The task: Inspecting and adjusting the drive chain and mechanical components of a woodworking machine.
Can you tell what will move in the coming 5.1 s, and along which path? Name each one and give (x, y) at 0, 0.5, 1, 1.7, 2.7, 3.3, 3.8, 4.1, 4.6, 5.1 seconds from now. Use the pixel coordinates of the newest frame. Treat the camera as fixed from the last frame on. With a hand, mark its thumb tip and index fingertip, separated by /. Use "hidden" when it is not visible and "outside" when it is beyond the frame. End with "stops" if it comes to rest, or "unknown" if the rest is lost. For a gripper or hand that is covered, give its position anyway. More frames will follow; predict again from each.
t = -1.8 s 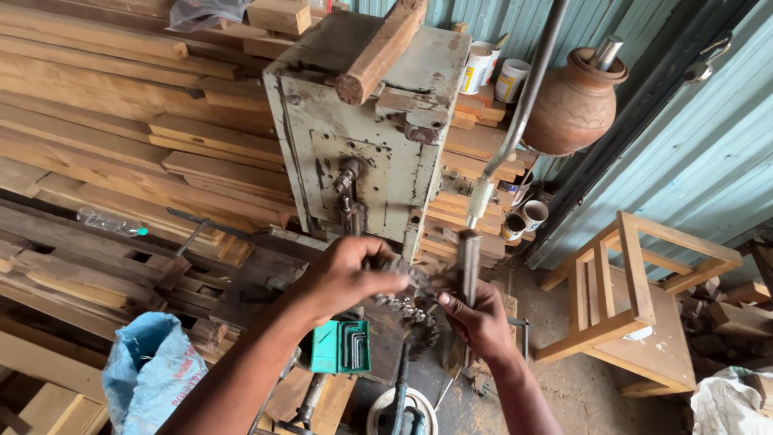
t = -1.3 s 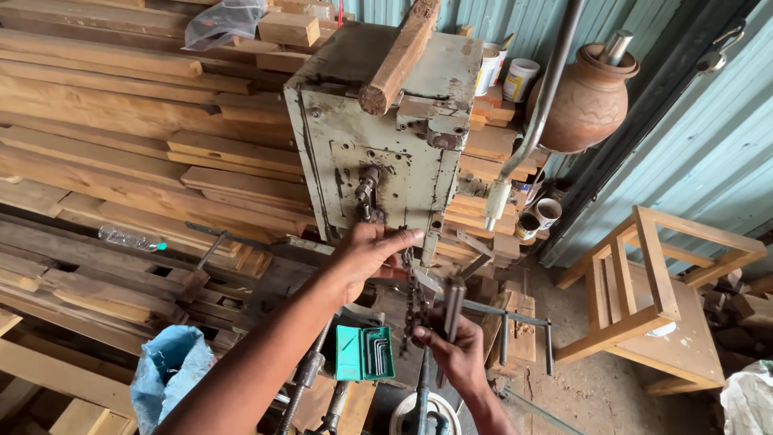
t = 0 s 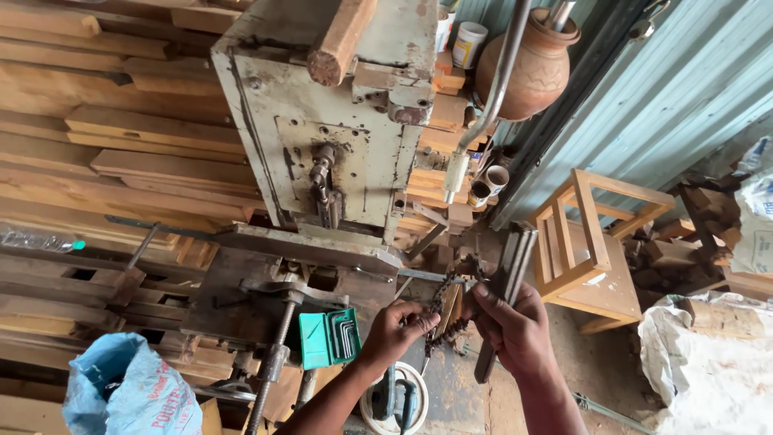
dark metal cutting chain loop: (444, 314) (467, 304) (467, 311) (442, 322) (426, 299) (438, 350) (410, 321) (421, 319) (409, 303) (418, 304)
long steel guide bar: (506, 300) (542, 303) (566, 298) (545, 376) (479, 341) (514, 319) (475, 325) (471, 319) (454, 323) (477, 311)
left hand: (437, 323)/(432, 320) (442, 329)/(428, 321) (425, 329)/(427, 319) (408, 323)/(397, 307) (416, 270)/(415, 270) (419, 315)/(401, 306) (432, 312)/(414, 294) (432, 294)/(431, 283) (386, 243)/(394, 246) (382, 285)/(387, 268)
right hand: (484, 285)/(474, 278) (519, 285)/(504, 269) (557, 271)/(529, 263) (522, 377)/(520, 368) (445, 326)/(450, 324) (481, 336)/(476, 311) (438, 347)/(437, 306) (433, 318)/(434, 315) (424, 322)/(418, 313) (438, 300)/(438, 303)

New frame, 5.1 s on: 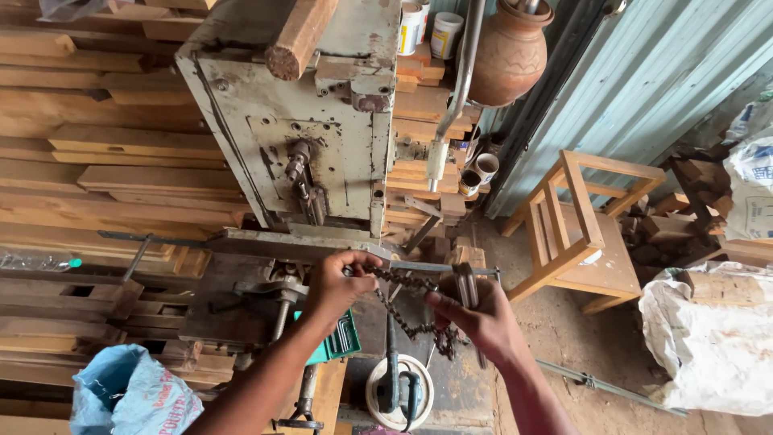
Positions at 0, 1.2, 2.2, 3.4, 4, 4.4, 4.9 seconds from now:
dark metal cutting chain loop: (413, 304) (409, 297) (379, 267) (363, 283) (305, 304) (271, 318) (243, 319)
long steel guide bar: (471, 308) (449, 347) (419, 310) (417, 325) (377, 345) (373, 328) (394, 305)
small shiny bolt with washer: hidden hidden (360, 225) (330, 229) (228, 270) (150, 306) (102, 343)
left hand: (376, 287)/(380, 270) (380, 291)/(376, 295) (383, 236)/(374, 223) (371, 256)/(355, 242) (292, 257)/(270, 258) (214, 288)/(196, 286) (133, 315)/(128, 317)
right hand: (431, 300)/(432, 302) (455, 292)/(443, 290) (380, 316)/(393, 289) (390, 321)/(390, 308) (338, 370)/(347, 333) (354, 325)/(354, 317) (370, 304)/(372, 290)

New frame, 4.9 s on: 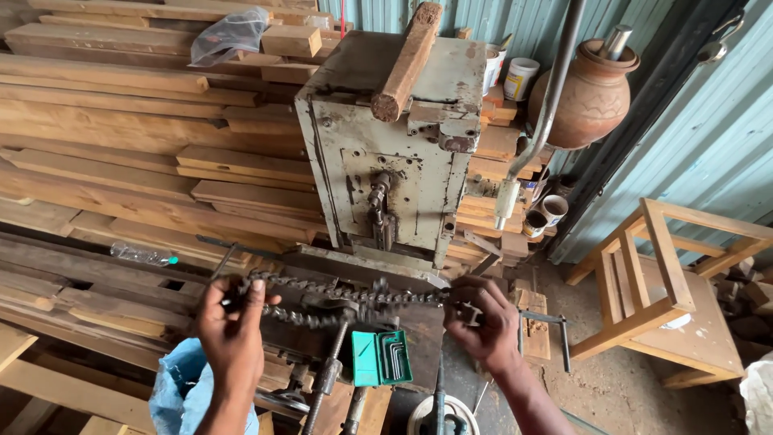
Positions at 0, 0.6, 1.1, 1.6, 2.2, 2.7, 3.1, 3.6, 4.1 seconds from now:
dark metal cutting chain loop: (338, 302) (349, 318) (341, 319) (340, 315) (338, 337) (340, 339) (348, 324) (392, 343) (410, 350)
long steel guide bar: (471, 314) (439, 336) (402, 322) (401, 331) (390, 346) (450, 329) (492, 325) (502, 358) (523, 365)
small shiny bolt with washer: (232, 301) (279, 304) (289, 300) (284, 281) (285, 291) (277, 299) (317, 305) (331, 308) hidden
left hand: (257, 282)/(251, 283) (314, 282)/(305, 278) (328, 282)/(311, 276) (308, 269)/(298, 256) (310, 288)/(305, 274) (307, 312)/(301, 294) (286, 303)/(338, 297) (329, 309)/(358, 298) (353, 341)/(357, 334)
right hand: (448, 310)/(452, 297) (416, 338)/(413, 325) (378, 338)/(372, 322) (372, 351)/(367, 338) (371, 357)/(365, 344) (419, 321)/(416, 318) (460, 310)/(452, 304) (480, 332)/(476, 326) (503, 340)/(500, 327)

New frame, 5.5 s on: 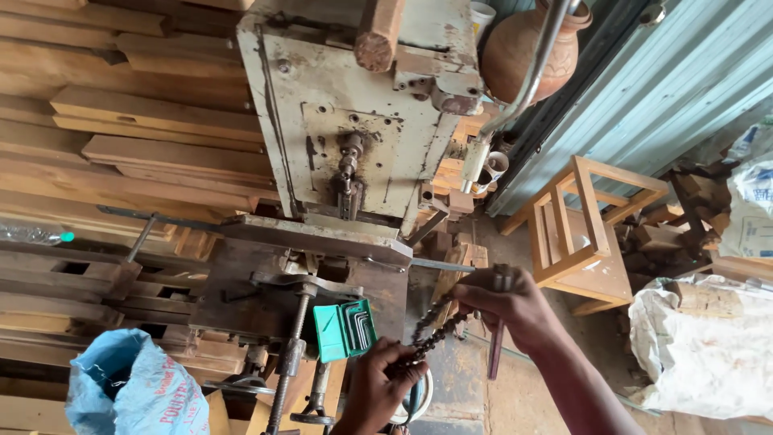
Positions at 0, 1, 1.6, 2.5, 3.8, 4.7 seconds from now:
dark metal cutting chain loop: (435, 326) (432, 338) (429, 313) (452, 303) (489, 341) (581, 213)
long steel guide bar: (499, 317) (510, 349) (519, 375) (531, 338) (556, 322) outside
left hand: (425, 368)/(421, 363) (406, 332)/(407, 342) (419, 316)/(422, 313) (395, 270)/(410, 257) (456, 333)/(466, 298) (478, 326)/(496, 315)
right hand: (460, 297)/(456, 296) (515, 328)/(502, 326) (488, 359)/(480, 344) (500, 315)/(491, 305) (508, 305)/(496, 286) outside

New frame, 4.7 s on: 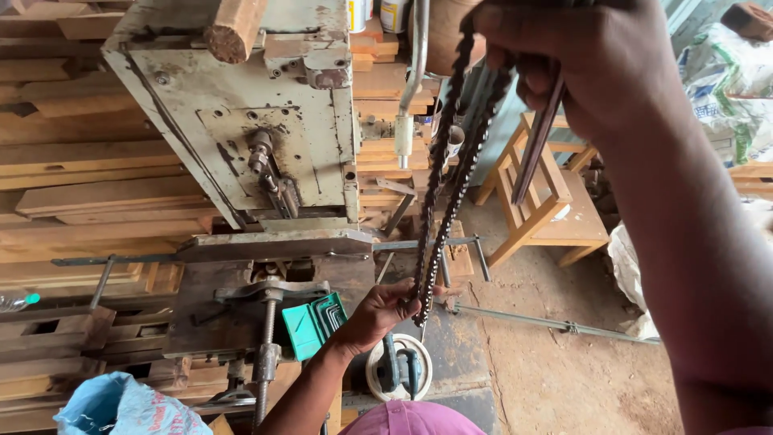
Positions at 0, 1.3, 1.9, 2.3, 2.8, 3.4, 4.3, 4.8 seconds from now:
dark metal cutting chain loop: (453, 181) (417, 198) (352, 324) (325, 337) (391, 271) (419, 275) (385, 244) (433, 161)
long steel guide bar: (543, 115) (532, 92) (427, 249) (413, 267) (457, 288) (500, 225) (473, 139) (531, 42)
left hand: (419, 305)/(434, 292) (359, 262)/(360, 232) (365, 284)/(369, 273) (325, 299)/(341, 301) (380, 357)/(380, 243) (416, 352)/(380, 224) (348, 339)/(352, 308) (390, 347)/(395, 325)
right hand: (492, 21)/(496, 25) (463, 49)/(449, 49) (374, 258)/(361, 243) (364, 282)/(356, 259) (395, 284)/(397, 256) (426, 213)/(419, 194) (360, 108)/(379, 116) unknown

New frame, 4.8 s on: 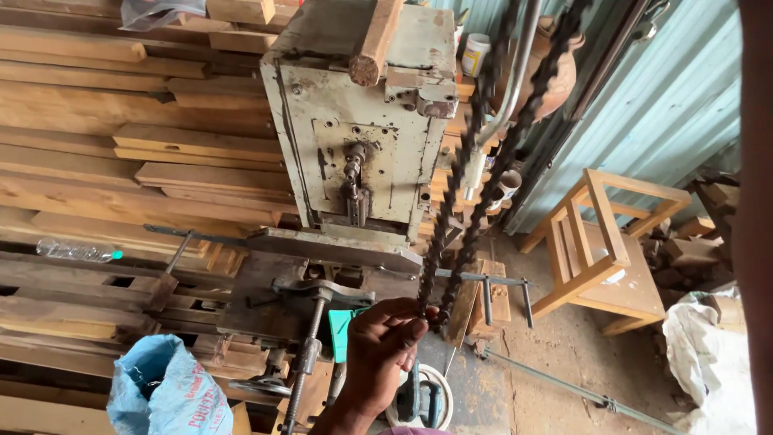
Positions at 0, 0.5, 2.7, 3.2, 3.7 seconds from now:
dark metal cutting chain loop: (483, 169) (494, 157) (311, 178) (321, 174) (347, 173)
long steel guide bar: (584, 78) (627, 33) (397, 339) (393, 347) (400, 348)
left hand: (418, 323)/(424, 307) (429, 300)/(425, 275) unknown

